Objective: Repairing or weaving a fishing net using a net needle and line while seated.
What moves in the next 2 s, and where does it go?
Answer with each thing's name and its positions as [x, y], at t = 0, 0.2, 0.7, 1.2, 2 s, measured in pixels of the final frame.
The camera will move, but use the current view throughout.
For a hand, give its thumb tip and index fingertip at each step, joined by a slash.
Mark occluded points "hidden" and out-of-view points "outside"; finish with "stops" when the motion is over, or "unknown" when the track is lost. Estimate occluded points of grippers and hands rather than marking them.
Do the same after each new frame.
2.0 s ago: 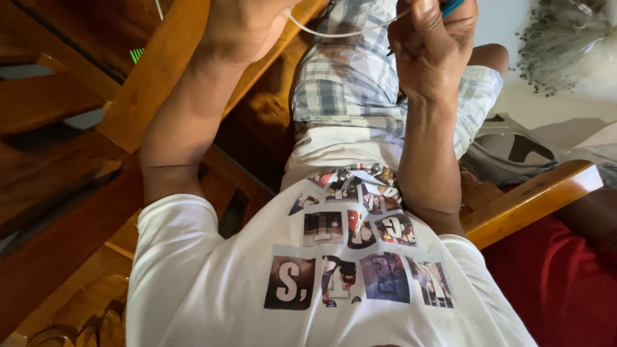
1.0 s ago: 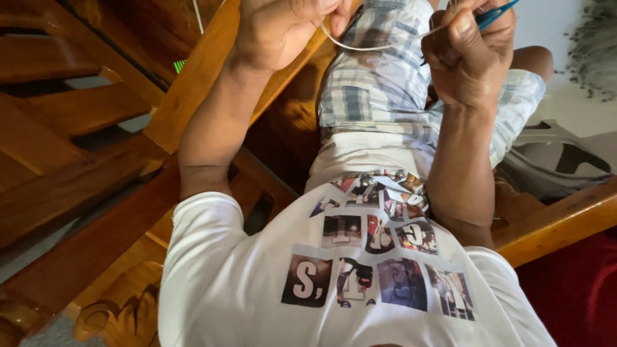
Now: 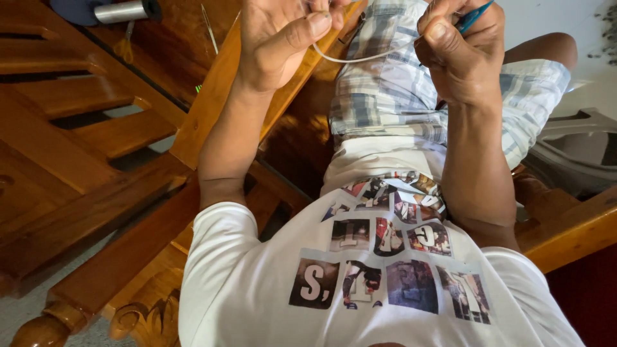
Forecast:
fishing net with white line: [355, 61] [356, 61] [355, 58] [354, 64] [349, 72]
left hand: [324, 22]/[316, 16] [325, 15]/outside [310, 16]/outside [318, 19]/[298, 7] [318, 50]/[290, 26]
right hand: [433, 26]/[431, 22] [433, 24]/[426, 25] [434, 21]/[430, 21] [430, 23]/[427, 26] [434, 23]/[440, 36]

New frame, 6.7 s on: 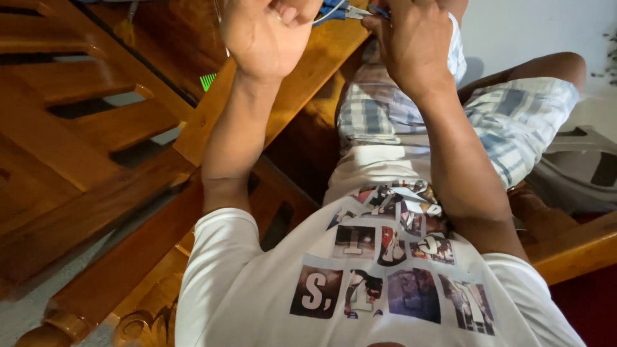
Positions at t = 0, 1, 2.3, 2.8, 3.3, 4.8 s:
blue net needle: [380, 12] [603, 66] [376, 67] [391, 62] [402, 76] [436, 61]
fishing net with white line: [328, 13] [348, 38] hidden hidden [316, 33] hidden
blue-handled scissors: [342, 12] [497, 103] hidden outside [369, 11] [393, 62]
left hand: outside/[263, 9] [326, 8]/[328, 12] unknown
right hand: [370, 19]/[387, 8] [550, 43]/[522, 66] [397, 8]/outside [351, 8]/outside [362, 32]/[377, 12] [385, 26]/[389, 35]

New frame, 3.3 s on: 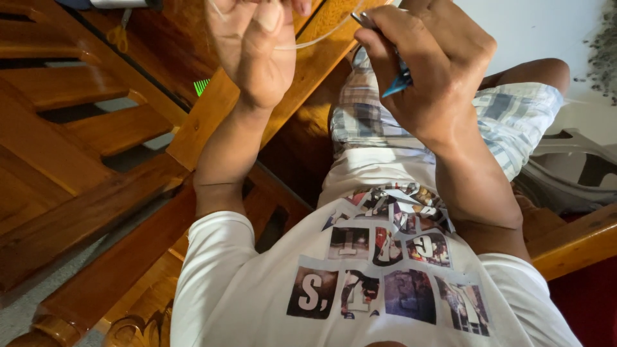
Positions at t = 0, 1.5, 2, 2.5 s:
blue net needle: [397, 83] [430, 69] [462, 60] [384, 78]
fishing net with white line: [313, 41] hidden hidden [330, 55]
blue-handled scissors: [364, 20] [388, 69] [395, 68] hidden
right hand: [359, 40]/[372, 22] [379, 35]/[384, 43] [444, 34]/[429, 37] [354, 14]/outside

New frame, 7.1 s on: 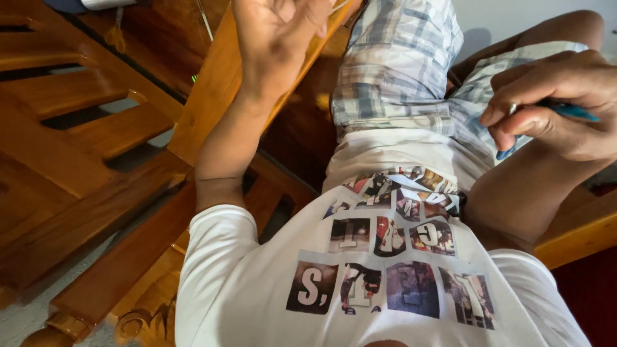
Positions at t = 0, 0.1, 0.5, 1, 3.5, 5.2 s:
blue net needle: [571, 111] [568, 111] [559, 92] [444, 182] [316, 83] hidden
fishing net with white line: [337, 7] [342, 13] [342, 35] hidden hidden hidden
blue-handled scissors: [507, 143] [511, 140] [512, 124] [396, 194] [295, 30] [295, 30]
left hand: outside outside/[327, 19] [320, 15]/[337, 21] [357, 17]/[311, 23] unknown
right hand: [510, 123]/[487, 111] [508, 123]/[487, 113] [501, 101]/[483, 90] [402, 209]/[387, 204] [295, 42]/[295, 50] [574, 29]/[575, 46]

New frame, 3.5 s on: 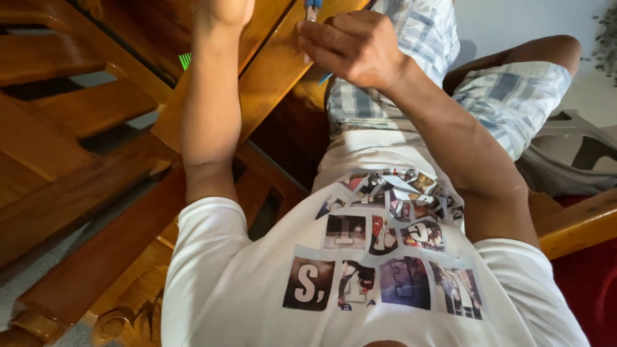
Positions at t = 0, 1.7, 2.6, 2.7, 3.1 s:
blue net needle: [326, 77] hidden outside outside [560, 25]
fishing net with white line: hidden hidden [414, 66] [440, 70] [484, 41]
right hand: [309, 32]/[308, 40] [584, 52]/[583, 68] outside outside [521, 12]/[526, 23]

